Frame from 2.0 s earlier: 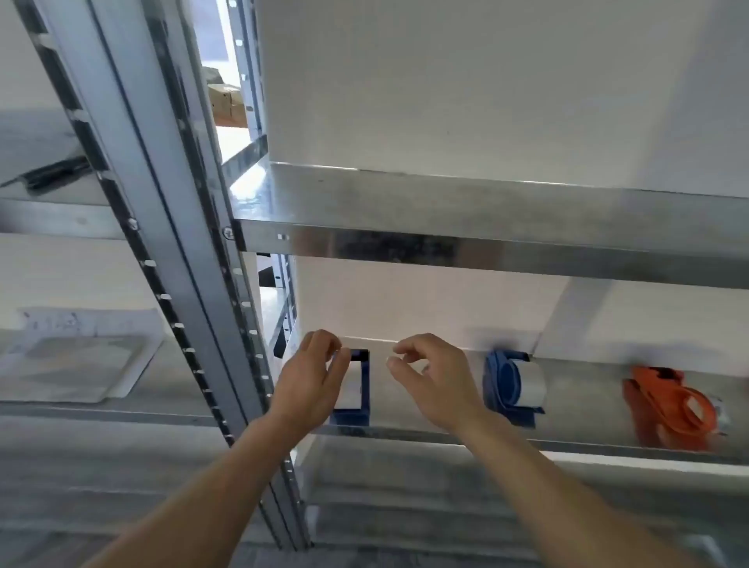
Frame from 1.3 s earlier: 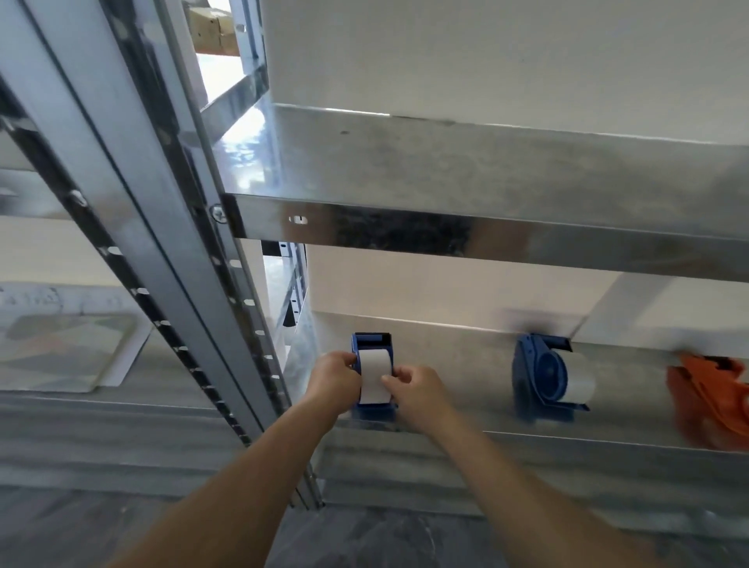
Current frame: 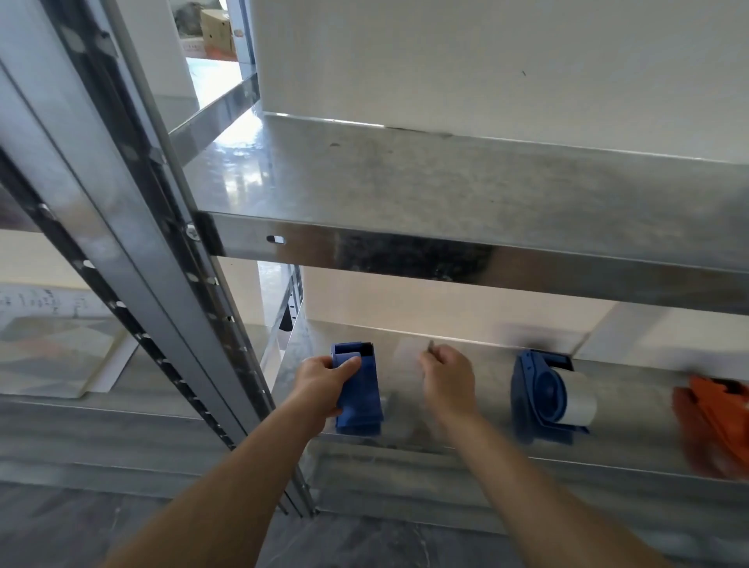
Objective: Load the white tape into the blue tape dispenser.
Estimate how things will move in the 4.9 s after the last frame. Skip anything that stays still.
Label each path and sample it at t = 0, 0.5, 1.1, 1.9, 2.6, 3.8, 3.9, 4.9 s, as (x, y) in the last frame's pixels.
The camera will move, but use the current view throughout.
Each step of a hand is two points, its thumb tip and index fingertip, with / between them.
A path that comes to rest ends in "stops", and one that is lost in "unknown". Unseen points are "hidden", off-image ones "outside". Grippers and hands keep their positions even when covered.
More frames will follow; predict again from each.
thin white tape roll: (431, 357) (453, 378) (451, 379) (464, 381) stops
left hand: (357, 359)/(351, 365) (344, 383)/(350, 377) (340, 388)/(347, 381) (515, 384)/(492, 343) outside outside outside outside
right hand: (422, 353)/(418, 369) (447, 389)/(444, 384) (445, 386)/(448, 379) (556, 409)/(568, 394) outside outside outside outside

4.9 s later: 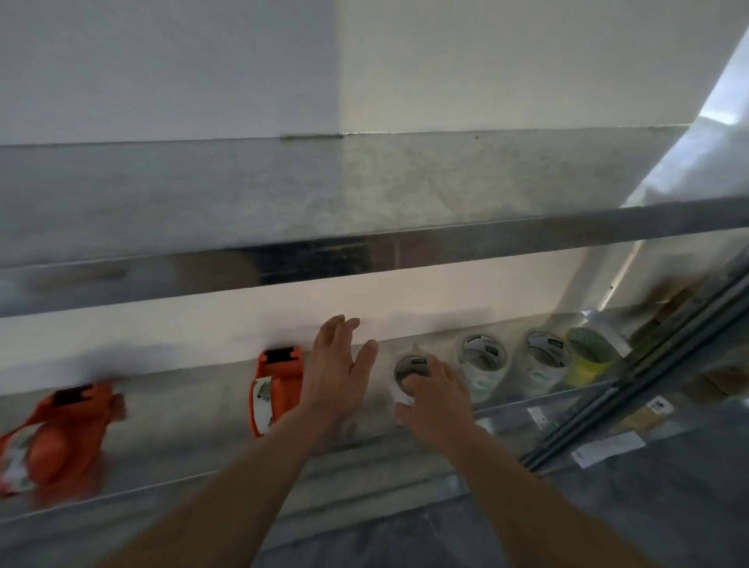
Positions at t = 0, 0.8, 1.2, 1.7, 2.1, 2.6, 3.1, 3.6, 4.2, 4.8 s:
clear tape roll with printed white core: (411, 375) (384, 350) (333, 344) (214, 390) outside outside outside outside outside outside
left hand: (371, 339)/(356, 320) (354, 351)/(340, 342) (319, 348)/(325, 353) (175, 405)/(199, 410) outside outside outside unknown
right hand: (394, 405)/(401, 390) (401, 362)/(397, 372) (349, 357)/(344, 358) (217, 413)/(224, 436) outside outside outside outside outside outside

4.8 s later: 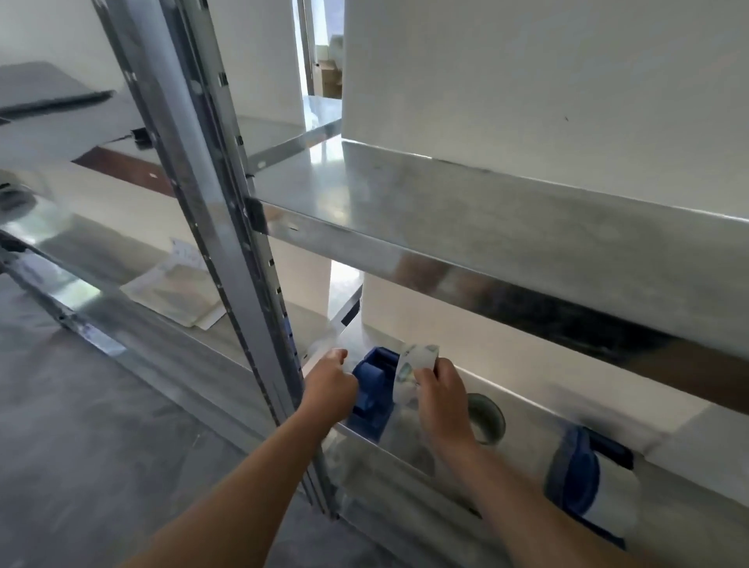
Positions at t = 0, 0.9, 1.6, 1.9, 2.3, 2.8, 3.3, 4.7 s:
blue tape dispenser: (373, 382) (383, 383) (374, 393) (379, 394) (386, 393) (385, 389) (386, 389) (400, 375)
clear tape roll with printed white core: (414, 374) (399, 379) (382, 361) (378, 363) (374, 386) (375, 389) (373, 392) (366, 378)
left hand: (345, 374)/(344, 347) (360, 361)/(374, 359) (372, 332)/(382, 355) (377, 346)/(379, 356) (371, 383)/(373, 381) (372, 390)/(377, 385) (374, 369)/(372, 380) (347, 361)/(352, 363)
right hand: (420, 369)/(416, 359) (409, 380)/(400, 378) (389, 354)/(394, 353) (399, 358)/(393, 357) (389, 379)/(395, 379) (389, 372)/(385, 383) (377, 373)/(388, 384) (419, 374)/(393, 377)

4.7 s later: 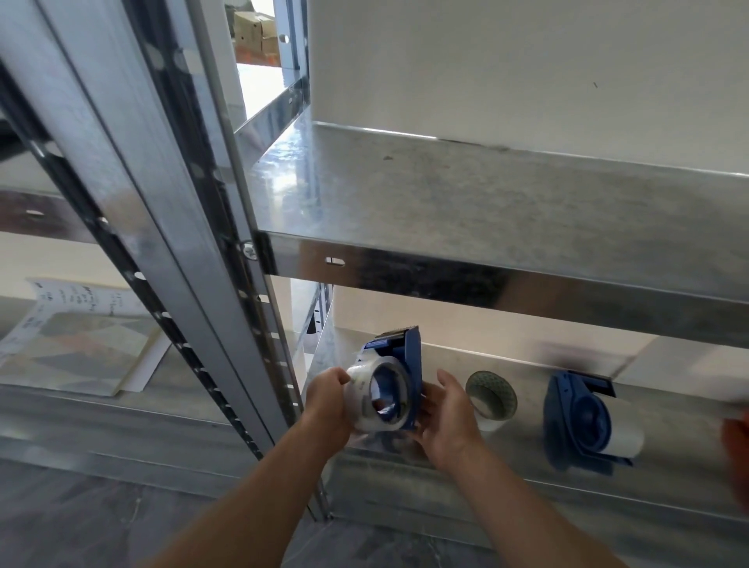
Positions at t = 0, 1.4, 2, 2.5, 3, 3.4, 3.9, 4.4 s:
blue tape dispenser: (399, 375) (412, 413) (412, 411) (411, 407) (422, 402) (445, 404) (457, 402) (436, 406)
clear tape roll with printed white core: (377, 394) (409, 371) (406, 370) hidden hidden hidden hidden hidden
left hand: (353, 383)/(358, 383) (402, 365)/(400, 367) (405, 362)/(403, 369) (405, 357)/(404, 368) (406, 320)/(411, 335) (411, 334)/(418, 347) (416, 337)/(420, 344) (419, 324)/(422, 340)
right hand: (432, 373)/(402, 382) (396, 446)/(403, 398) (396, 448)/(400, 398) (397, 446)/(402, 398) (404, 446)/(406, 398) (424, 446)/(425, 404) (434, 442)/(436, 404) (420, 448)/(422, 405)

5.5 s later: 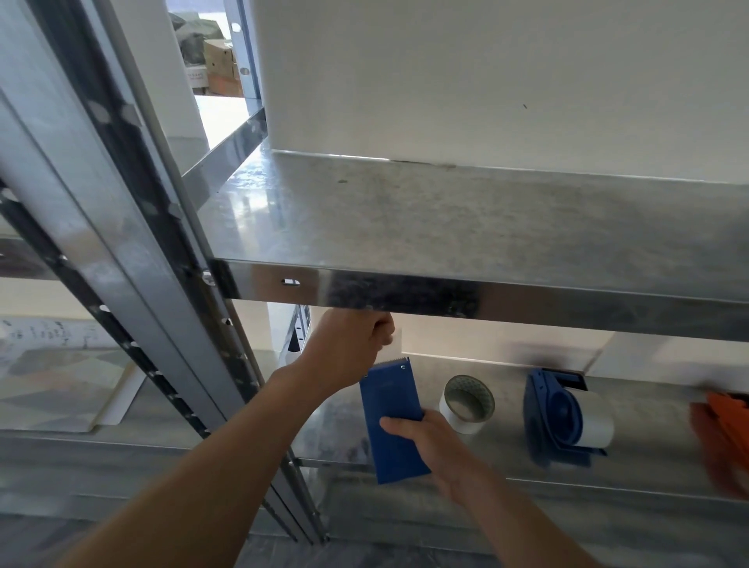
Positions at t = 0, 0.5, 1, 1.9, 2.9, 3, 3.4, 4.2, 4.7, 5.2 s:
blue tape dispenser: (393, 419) (393, 423) (395, 418) (392, 397) (397, 390) (395, 387) (396, 381) (377, 367) (368, 390) (363, 413)
clear tape roll with printed white core: hidden hidden hidden hidden hidden (362, 411) (362, 413) (361, 391) (352, 401) (354, 412)
left hand: (378, 317)/(378, 339) (372, 307)/(374, 324) (391, 359)/(385, 361) (383, 422)/(386, 393) (337, 363)/(339, 362) (345, 372)/(365, 384) (360, 374)/(386, 382) (346, 356)/(333, 355) (356, 381)/(341, 357) (361, 387)/(350, 378)
right hand: (378, 424)/(380, 418) (379, 433)/(379, 423) (379, 411)/(379, 416) (395, 367)/(373, 390) (399, 374)/(389, 388) (398, 373)/(384, 384) (406, 369)/(384, 375) (384, 365)/(376, 365) (373, 398)/(373, 385) (367, 399)/(372, 409)

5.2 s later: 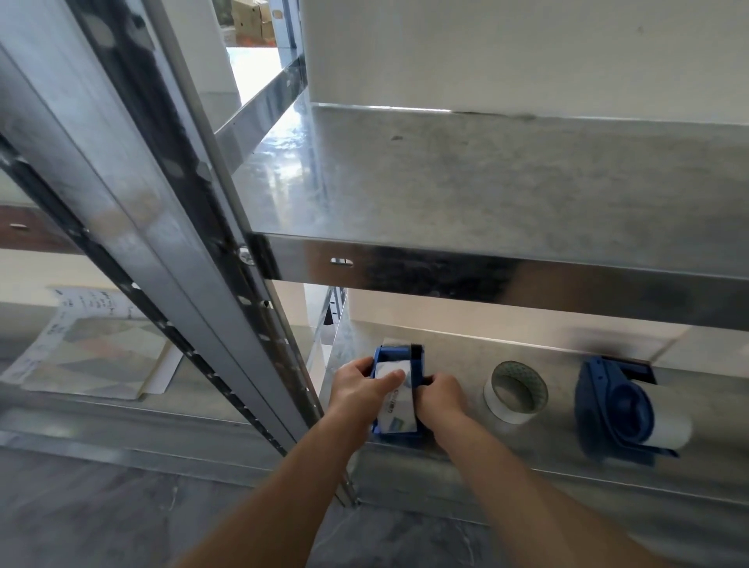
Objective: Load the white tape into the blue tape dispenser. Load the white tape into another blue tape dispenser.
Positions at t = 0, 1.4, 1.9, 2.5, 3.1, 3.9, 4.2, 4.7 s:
blue tape dispenser: (399, 392) (399, 385) (399, 385) (399, 385) (375, 371) stops
left hand: (403, 370)/(391, 360) (421, 391)/(407, 374) (425, 391)/(406, 373) (415, 372)/(375, 353) (473, 366)/(439, 325) (679, 442)/(616, 393) (695, 435)/(633, 389) (670, 419)/(618, 391)
right hand: (407, 381)/(412, 391) (414, 385)/(407, 398) (410, 385)/(405, 397) (424, 394)/(427, 381) (494, 412)/(499, 383) (718, 486)/(705, 442) (740, 478)/(726, 436) (733, 448)/(724, 416)

